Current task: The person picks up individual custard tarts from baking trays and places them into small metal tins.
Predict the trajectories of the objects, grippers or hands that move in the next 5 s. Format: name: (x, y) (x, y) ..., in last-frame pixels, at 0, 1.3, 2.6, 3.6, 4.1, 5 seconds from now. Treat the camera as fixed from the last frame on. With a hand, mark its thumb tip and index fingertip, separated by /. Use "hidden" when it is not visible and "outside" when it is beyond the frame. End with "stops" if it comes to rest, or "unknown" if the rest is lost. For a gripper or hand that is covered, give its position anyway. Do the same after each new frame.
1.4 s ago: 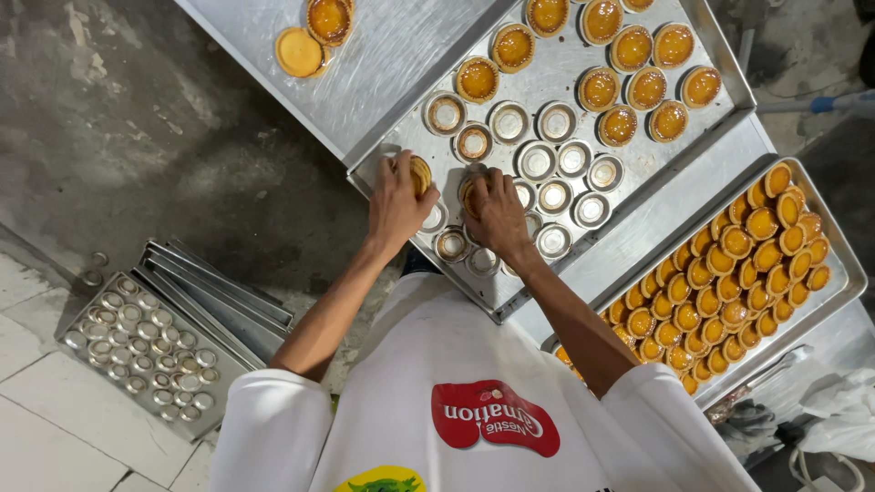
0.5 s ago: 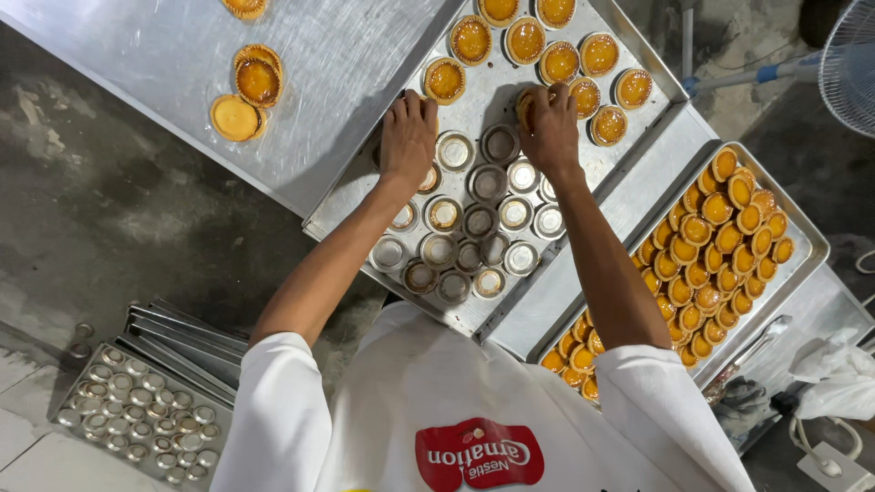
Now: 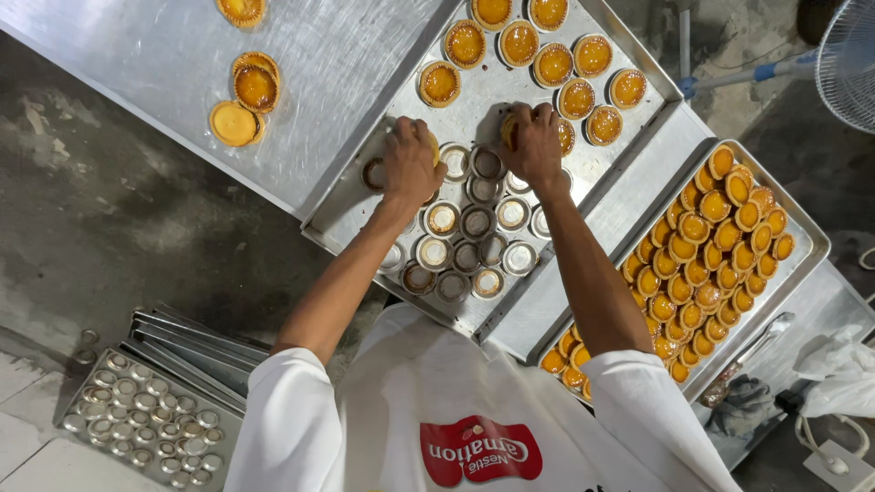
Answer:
stack of custard tarts: (427, 148) (619, 343) (660, 373) (710, 366) (747, 305) hidden
stack of custard tarts: (513, 131) (760, 401) (730, 364) (735, 337) hidden hidden
left hand: (442, 170)/(418, 132) (619, 322)/(628, 329) (667, 358)/(663, 356) (727, 352)/(711, 354) (742, 332)/(756, 303) (743, 350)/(737, 318)
right hand: (504, 151)/(517, 113) (790, 392)/(762, 377) (746, 372)/(748, 366) (758, 334)/(748, 330) (757, 384)/(750, 382) (743, 400)/(737, 398)

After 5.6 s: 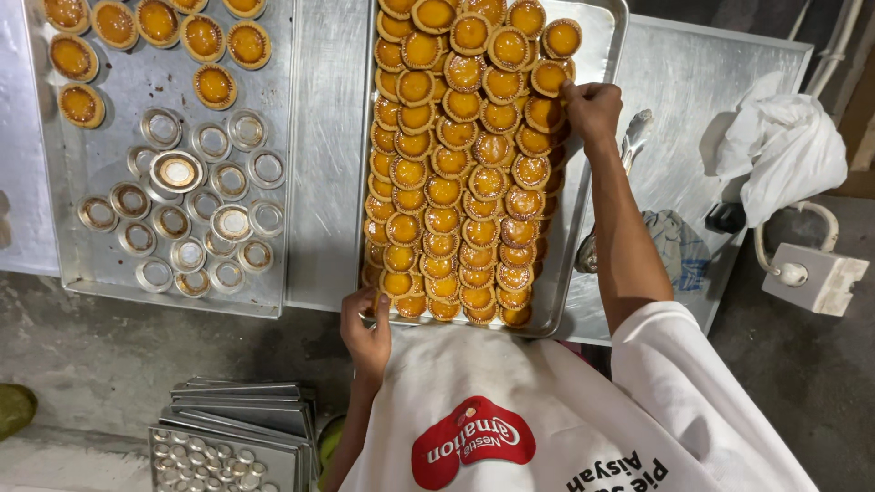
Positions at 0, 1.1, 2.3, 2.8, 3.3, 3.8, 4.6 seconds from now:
left hand: (382, 299)/(374, 300) (390, 293)/(383, 288) (385, 299)/(379, 288) (385, 297)/(380, 288) (343, 274)/(355, 297) (213, 110)/(172, 88) (202, 44)/(182, 26)
right hand: (566, 79)/(566, 99) (560, 120)/(562, 136) (564, 83)/(566, 99) (564, 75)/(569, 92) (596, 119)/(598, 133) (540, 230)/(535, 239) (213, 55)/(195, 30)

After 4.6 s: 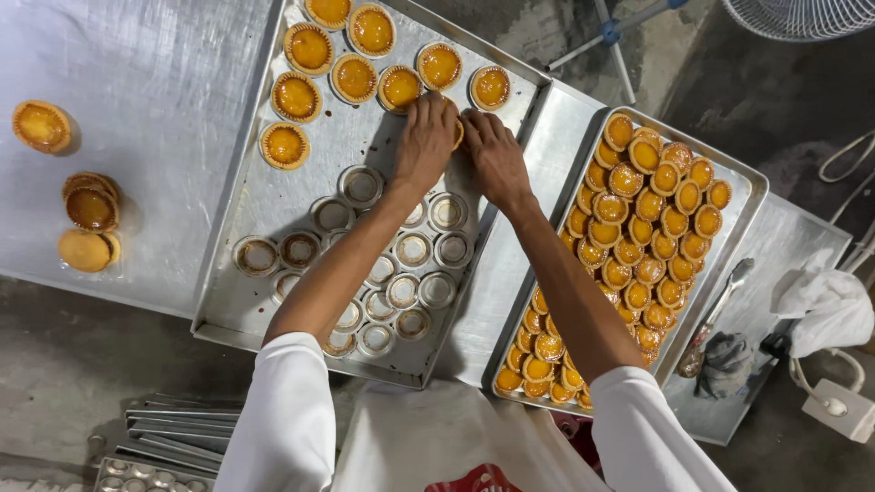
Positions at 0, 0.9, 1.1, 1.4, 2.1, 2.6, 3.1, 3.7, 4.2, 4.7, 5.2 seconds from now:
stack of custard tarts: (448, 131) (413, 120) (416, 121) (404, 165) (358, 241) (347, 232) (270, 139) (311, 214) (360, 247) (584, 345) (631, 380)
stack of custard tarts: hidden (478, 108) (484, 105) (496, 134) (432, 65) (486, 104) (371, 85) (405, 108) (470, 192) (663, 368) (630, 397)
left hand: (448, 125)/(444, 108) (413, 147)/(413, 94) (424, 147)/(414, 105) (406, 155)/(418, 155) (356, 238)/(372, 222) (339, 216)/(353, 206) (302, 154)/(283, 124) (297, 197)/(315, 180) (342, 225)/(371, 216) (583, 321)/(597, 320) (642, 364)/(637, 359)
right hand: (466, 143)/(459, 118) (462, 122)/(486, 90) (458, 115)/(489, 89) (508, 91)/(470, 117) (424, 92)/(422, 43) (492, 73)/(451, 81) (368, 117)/(365, 73) (392, 90)/(377, 75) (482, 165)/(456, 186) (696, 358)/(672, 351) (639, 413)/(659, 396)

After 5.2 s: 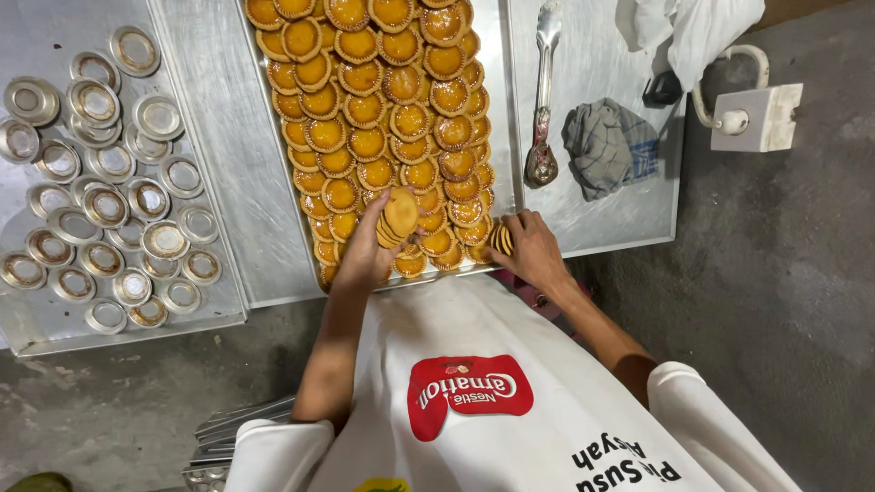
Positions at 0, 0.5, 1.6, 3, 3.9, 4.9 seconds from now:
stack of custard tarts: (398, 217) (408, 228) (408, 228) (489, 108) (489, 71) hidden
stack of custard tarts: (502, 238) (500, 221) (493, 179) (504, 197) stops
left hand: (383, 193)/(409, 191) (393, 203)/(415, 204) (393, 189)/(409, 191) (507, 155)/(502, 83) (519, 113)/(499, 47) (495, 27)/outside
right hand: (488, 250)/(505, 221) (477, 243)/(506, 203) (461, 209)/(489, 154) (538, 281)/(541, 276) (540, 292)/(542, 287) (534, 294)/(536, 289)

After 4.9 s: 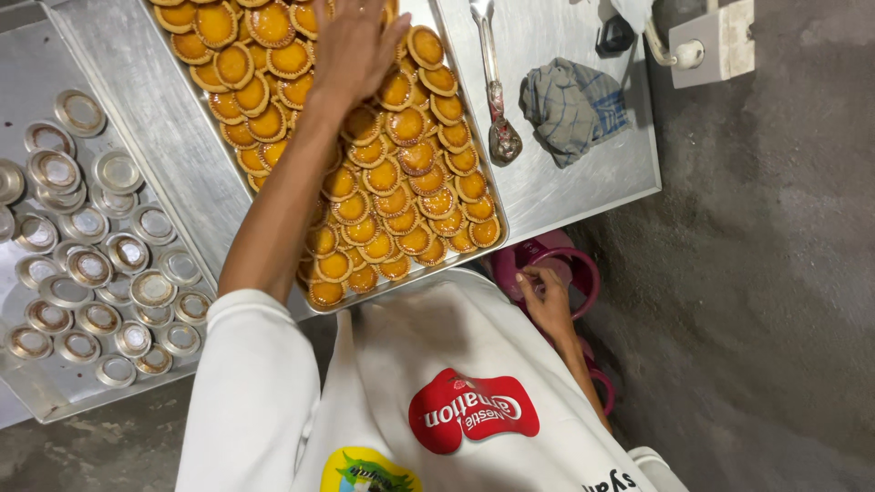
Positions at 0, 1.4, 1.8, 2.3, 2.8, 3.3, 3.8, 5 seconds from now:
stack of custard tarts: hidden outside outside outside outside outside (105, 166) outside
stack of custard tarts: hidden outside outside outside outside outside (339, 30) hidden
left hand: (410, 22)/outside outside outside outside outside outside (40, 146)/(118, 135) (417, 24)/outside
right hand: (520, 278)/(522, 271) outside outside outside outside outside (319, 22)/outside (504, 195)/(507, 181)

